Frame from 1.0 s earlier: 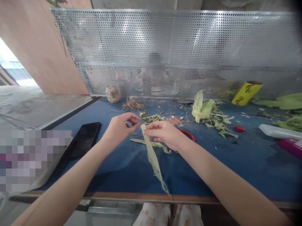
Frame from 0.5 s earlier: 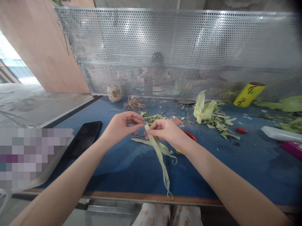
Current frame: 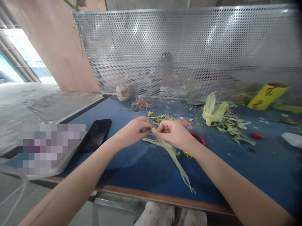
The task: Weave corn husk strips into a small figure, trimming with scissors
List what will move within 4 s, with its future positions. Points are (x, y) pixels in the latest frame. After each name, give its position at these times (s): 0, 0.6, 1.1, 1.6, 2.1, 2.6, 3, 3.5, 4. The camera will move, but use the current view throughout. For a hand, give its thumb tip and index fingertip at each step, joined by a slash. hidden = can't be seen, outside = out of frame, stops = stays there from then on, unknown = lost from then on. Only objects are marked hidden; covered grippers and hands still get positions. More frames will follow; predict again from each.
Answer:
long wide corn husk strip: (172, 153) (170, 155) (172, 157) (173, 159) (171, 161) (191, 156) (198, 142) (190, 144) (187, 150)
left hand: (151, 131)/(154, 132) (149, 131)/(154, 131) (151, 132)/(154, 135) (151, 135)/(153, 140) (150, 119)/(149, 121) (195, 115)/(197, 116) (197, 93)/(194, 105) (173, 123)/(169, 134) (162, 126)/(156, 136)
right hand: (154, 135)/(159, 135) (156, 138)/(159, 137) (157, 139)/(160, 140) (157, 144)/(161, 146) (152, 150)/(157, 152) (180, 144)/(186, 138) (185, 126)/(190, 123) (176, 131)/(179, 130) (171, 136)/(176, 135)

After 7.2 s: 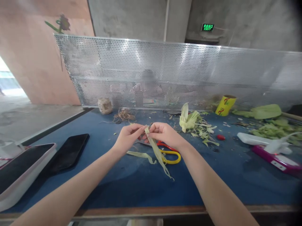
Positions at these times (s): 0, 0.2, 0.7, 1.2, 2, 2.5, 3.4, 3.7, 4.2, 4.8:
long wide corn husk strip: (157, 151) (153, 151) (152, 150) (147, 149) (157, 142) (145, 157) (145, 144) (139, 146) (134, 166) (143, 162)
short narrow corn husk strip: (142, 155) (142, 155) (142, 155) (142, 155) (142, 154) (133, 153) (128, 132) (126, 136) (100, 119) (123, 134)
left hand: (147, 128)/(148, 133) (144, 129)/(144, 133) (143, 129)/(145, 135) (142, 128)/(142, 131) (137, 156)/(141, 155) (122, 152)/(122, 151) (118, 127)/(119, 129) (125, 126)/(130, 132) (94, 115)/(94, 116) (119, 130)/(122, 125)
right hand: (147, 135)/(151, 134) (145, 138)/(149, 137) (145, 135)/(149, 136) (141, 135)/(144, 132) (149, 135)/(148, 137) (147, 156)/(147, 159) (145, 143)/(145, 145) (141, 145)/(140, 147) (136, 165)/(134, 164) (161, 149)/(163, 149)

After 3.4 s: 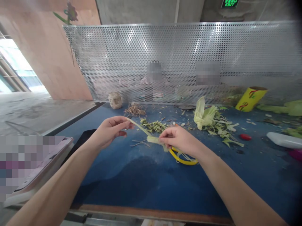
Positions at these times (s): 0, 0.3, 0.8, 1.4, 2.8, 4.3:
long wide corn husk strip: (160, 142) (154, 144) (148, 165) (158, 161) stops
short narrow corn husk strip: (143, 129) (140, 133) (112, 114) (136, 130) (123, 145) (123, 146)
scissors with red and yellow handles: (175, 153) (175, 153) (175, 153) (172, 146) (163, 136) (164, 136)
left hand: (131, 123)/(132, 124) (137, 121)/(142, 127) (105, 109)/(106, 110) (130, 126)/(133, 121) (141, 128)/(139, 131) (140, 128)/(138, 130)
right hand: (159, 141)/(160, 143) (154, 143)/(154, 144) (150, 163)/(148, 162) (176, 147)/(178, 146) (161, 144)/(165, 136) (163, 142)/(170, 142)

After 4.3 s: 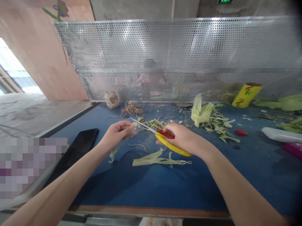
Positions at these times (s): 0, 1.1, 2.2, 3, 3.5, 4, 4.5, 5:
long wide corn husk strip: (156, 161) (156, 161) (148, 159) (149, 157) (157, 145) (164, 142) (172, 134) (170, 140)
short narrow corn husk strip: (118, 146) (123, 137) (128, 143) (131, 144) (133, 145) (137, 152) (151, 156) (151, 156)
scissors with red and yellow handles: (160, 135) (169, 145) stops
left hand: (136, 127)/(134, 129) (127, 121)/(127, 124) (133, 127)/(132, 130) (137, 129)/(136, 131) (137, 128)/(134, 129) (143, 136)/(141, 138) (149, 158)/(144, 155) (146, 158)/(142, 160)
right hand: (160, 140)/(166, 141) (137, 128)/(138, 131) (148, 165)/(146, 155) (154, 158)/(150, 157) (154, 147)/(152, 139) (156, 138)/(155, 143) (173, 146)/(175, 143) (180, 149)/(177, 147)

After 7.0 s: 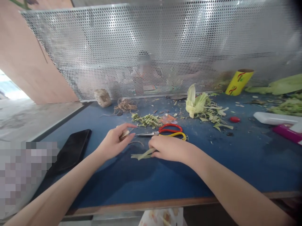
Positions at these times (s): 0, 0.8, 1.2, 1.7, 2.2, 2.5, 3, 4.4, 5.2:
long wide corn husk strip: (151, 153) (153, 132) (154, 130) (152, 132) (153, 130) (154, 130) (154, 130) (152, 126) (156, 125)
short narrow corn husk strip: (125, 134) (139, 122) (142, 119) (139, 125) (141, 125) (141, 126) (143, 128) (143, 124) (147, 128)
left hand: (133, 133)/(136, 128) (129, 122)/(129, 121) (137, 113)/(142, 112) (136, 120)/(140, 118) (138, 122)/(140, 123) (135, 120)/(141, 122) (136, 121)/(141, 124) (146, 130)/(145, 126) (143, 126)/(146, 127)
right hand: (155, 155)/(156, 154) (142, 134)/(143, 134) (144, 132)/(146, 133) (143, 135)/(143, 144) (145, 132)/(144, 143) (146, 131)/(147, 140) (146, 131)/(146, 138) (144, 128)/(149, 128) (147, 126)/(149, 124)

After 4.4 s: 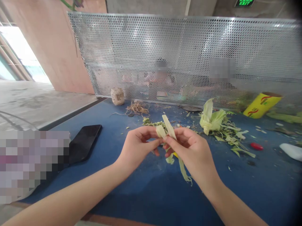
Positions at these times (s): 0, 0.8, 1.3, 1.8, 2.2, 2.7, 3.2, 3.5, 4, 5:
long wide corn husk strip: (173, 137) (177, 136) (172, 133) (169, 131) (168, 132) (171, 131) (166, 135) (166, 135) (167, 134) (156, 132)
short narrow corn husk strip: (162, 133) (167, 138) (163, 135) (162, 134) (164, 134) (163, 132) (162, 133) (163, 134) (164, 133) (154, 129)
left hand: (165, 140)/(164, 135) (163, 136)/(165, 137) (159, 128)/(165, 138) (158, 128)/(167, 133) (164, 135)/(168, 136) (159, 129)/(163, 129) (162, 133)/(167, 133) (165, 137)/(170, 137) (164, 134)/(172, 137) (139, 109)/(142, 110)
right hand: (165, 137)/(168, 138) (168, 136)/(168, 134) (169, 138)/(170, 141) (170, 139)/(171, 141) (170, 138)/(172, 139) (174, 140)/(172, 145) (172, 142)/(170, 147) (168, 142)/(173, 150) (167, 138)/(178, 151) (181, 130)/(177, 129)

